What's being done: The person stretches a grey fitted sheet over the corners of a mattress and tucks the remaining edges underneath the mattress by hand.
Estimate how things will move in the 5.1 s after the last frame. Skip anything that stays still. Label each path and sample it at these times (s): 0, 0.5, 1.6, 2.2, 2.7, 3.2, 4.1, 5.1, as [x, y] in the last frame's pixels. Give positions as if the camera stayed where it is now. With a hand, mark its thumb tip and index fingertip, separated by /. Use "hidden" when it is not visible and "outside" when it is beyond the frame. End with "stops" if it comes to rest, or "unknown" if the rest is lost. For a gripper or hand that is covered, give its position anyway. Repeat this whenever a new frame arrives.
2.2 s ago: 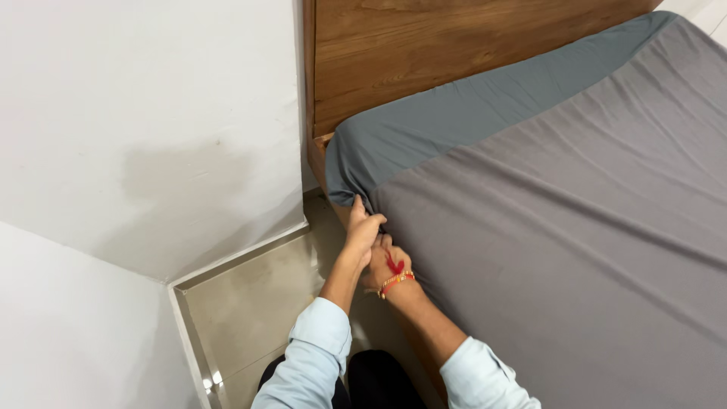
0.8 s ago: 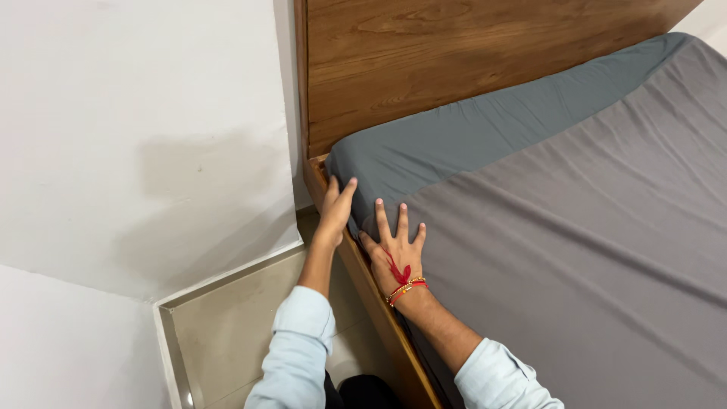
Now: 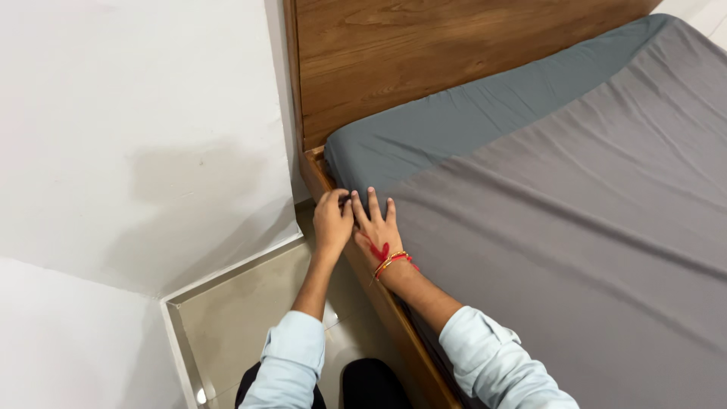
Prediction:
grey fitted sheet: [557, 216] [597, 249] [586, 254] [579, 255] [585, 260] [582, 254] [565, 233] [562, 222]
left hand: [350, 200]/[346, 192] [384, 245]/[387, 238] [365, 251]/[369, 245] [376, 279]/[377, 272] [378, 290]/[376, 271] [363, 308]/[373, 279] [374, 288]/[377, 254] [373, 204]/[332, 202]
right hand: [359, 231]/[353, 207] [416, 260]/[423, 259] [409, 297]/[417, 301] [407, 305]/[408, 308] [381, 340]/[393, 316] [360, 344]/[387, 302] [337, 319]/[378, 289] [320, 321]/[362, 270]

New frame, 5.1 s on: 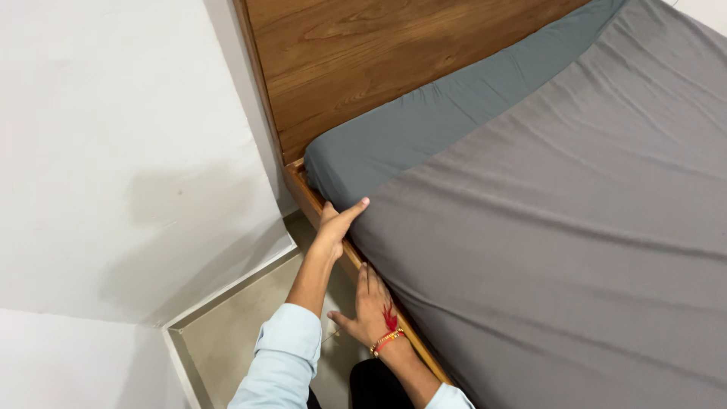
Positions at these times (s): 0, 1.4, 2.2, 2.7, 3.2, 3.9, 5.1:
grey fitted sheet: [551, 193] [665, 267] [681, 285] [639, 252] [628, 238] [597, 216] [588, 199]
left hand: [368, 200]/[330, 203] [439, 314]/[438, 310] [437, 312]/[432, 303] [351, 181]/[348, 187] [337, 180]/[335, 186] [340, 179]/[335, 183] [322, 164]/[323, 159]
right hand: [332, 316]/[367, 263] [478, 361]/[486, 363] [519, 384]/[525, 395] [516, 377]/[518, 387] [484, 327]/[510, 290] [414, 295]/[413, 242] [408, 255]/[415, 248]

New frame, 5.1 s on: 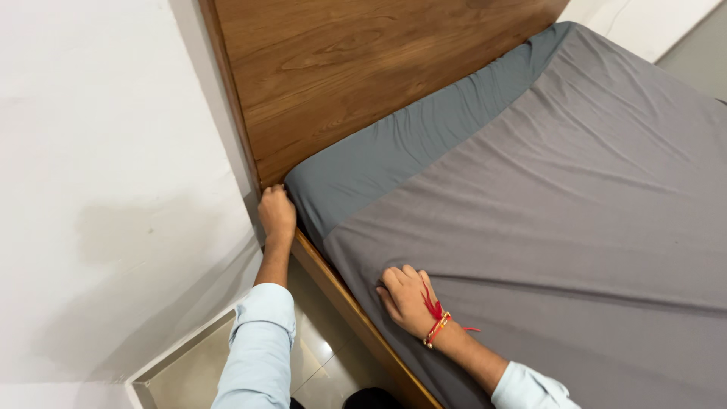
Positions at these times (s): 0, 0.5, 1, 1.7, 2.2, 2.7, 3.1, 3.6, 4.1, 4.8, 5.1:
grey fitted sheet: [545, 222] [539, 210] [534, 208] [526, 199] [512, 194] [508, 190] [520, 204] [551, 227] [614, 276] [666, 308] [650, 305]
left hand: [280, 195]/[281, 189] [278, 201]/[277, 198] [277, 206]/[278, 200] [278, 192]/[275, 191] [278, 199]/[277, 202] [273, 203]/[275, 203] [311, 244]/[308, 232] [327, 257]/[316, 250] [405, 324]/[412, 309] [441, 366]/[442, 359] [431, 359]/[428, 353]
right hand: [377, 291]/[383, 283] [338, 187]/[349, 186] [318, 184]/[323, 184] [311, 177]/[310, 174] [289, 190]/[291, 186] [329, 263]/[323, 249] [330, 265]/[325, 243] [383, 339]/[372, 317] [434, 351]/[441, 317] [509, 386]/[517, 373] [562, 392]/[567, 388]

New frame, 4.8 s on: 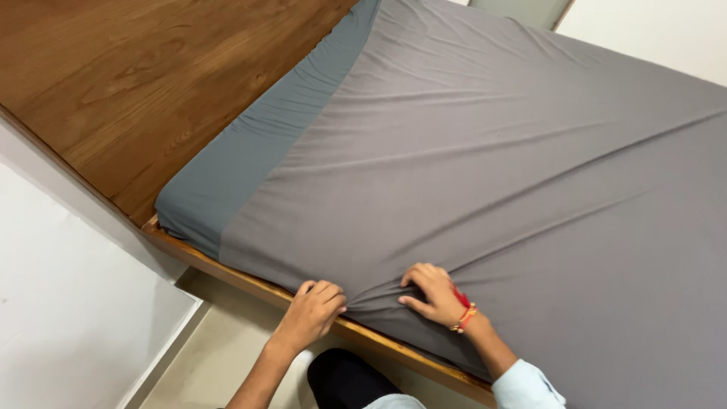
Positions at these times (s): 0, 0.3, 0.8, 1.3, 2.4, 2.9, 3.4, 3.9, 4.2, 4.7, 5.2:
grey fitted sheet: [477, 187] [473, 191] [474, 192] [497, 198] [480, 163] [512, 202] [541, 225] [547, 228] [552, 229] [560, 237] [559, 244]
left hand: [344, 307]/[343, 301] [338, 307]/[334, 303] [366, 319]/[360, 297] [415, 305]/[413, 300] [478, 309]/[470, 307] [482, 318]/[472, 312] [484, 333]/[477, 335] [480, 355]/[467, 346] [479, 358]/[477, 345] [465, 367]/[472, 357] [465, 363]/[473, 350]
right hand: [401, 297]/[406, 285] [445, 284]/[450, 280] [445, 298]/[448, 299] [444, 303]/[448, 294] [502, 291]/[505, 295] [500, 292]/[503, 291] [512, 303]/[520, 297] [513, 332]/[521, 332] [522, 329]/[521, 327] [526, 368]/[531, 337] [556, 385]/[558, 384]

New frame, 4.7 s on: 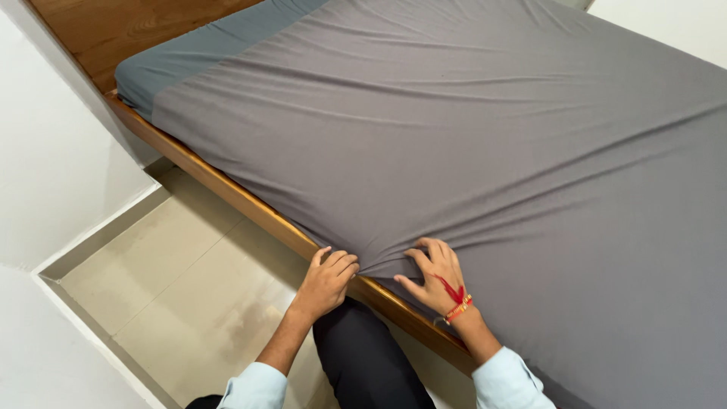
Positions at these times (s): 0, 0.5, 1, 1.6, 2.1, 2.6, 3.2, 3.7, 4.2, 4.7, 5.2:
grey fitted sheet: [454, 165] [452, 171] [465, 173] [462, 169] [464, 173] [471, 170] [479, 171] [481, 177] [478, 173] [486, 175] [502, 174]
left hand: [350, 274]/[357, 266] [351, 270]/[360, 259] [374, 296]/[383, 293] [376, 294]/[381, 291] [410, 301]/[403, 270] [478, 330]/[494, 295] [481, 344]/[499, 292] [489, 331]/[499, 286] [487, 331]/[498, 288] [496, 323]/[498, 280] [580, 328]/[584, 278]
right hand: [398, 278]/[410, 252] [422, 297]/[425, 297] [462, 315]/[479, 298] [486, 330]/[497, 316] [494, 335]/[496, 341] [550, 360]/[556, 340] [561, 362]/[576, 345] [582, 372]/[584, 374] [610, 340]/[655, 366] [648, 368]/[653, 388] [642, 371]/[647, 376]

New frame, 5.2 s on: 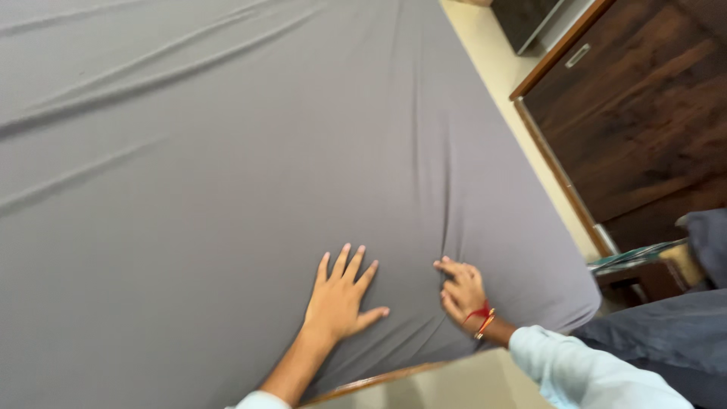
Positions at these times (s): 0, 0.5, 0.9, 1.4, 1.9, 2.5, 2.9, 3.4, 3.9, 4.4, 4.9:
grey fitted sheet: [261, 187] [311, 184] [353, 172] [371, 192] [365, 187] [370, 179] [370, 178] [369, 178] [384, 184] [382, 181] [402, 181]
left hand: [387, 311]/[373, 261] [407, 278]/[388, 238] [435, 247]/[413, 221] [439, 264]/[411, 241] [452, 278]/[421, 248] [464, 267]/[455, 261] [480, 264]/[472, 262] [480, 260]/[471, 258] [511, 290]/[488, 263] [505, 300]/[501, 293] [511, 307]/[505, 289]
right hand: [444, 295]/[448, 296] [465, 264]/[466, 263] [440, 248]/[444, 250] [482, 252]/[471, 237] [479, 244]/[478, 245] [485, 238]/[486, 236] [496, 246]/[499, 241] [541, 214]/[545, 222] [551, 216]/[551, 225] [552, 217]/[555, 224] [554, 291]/[551, 272]

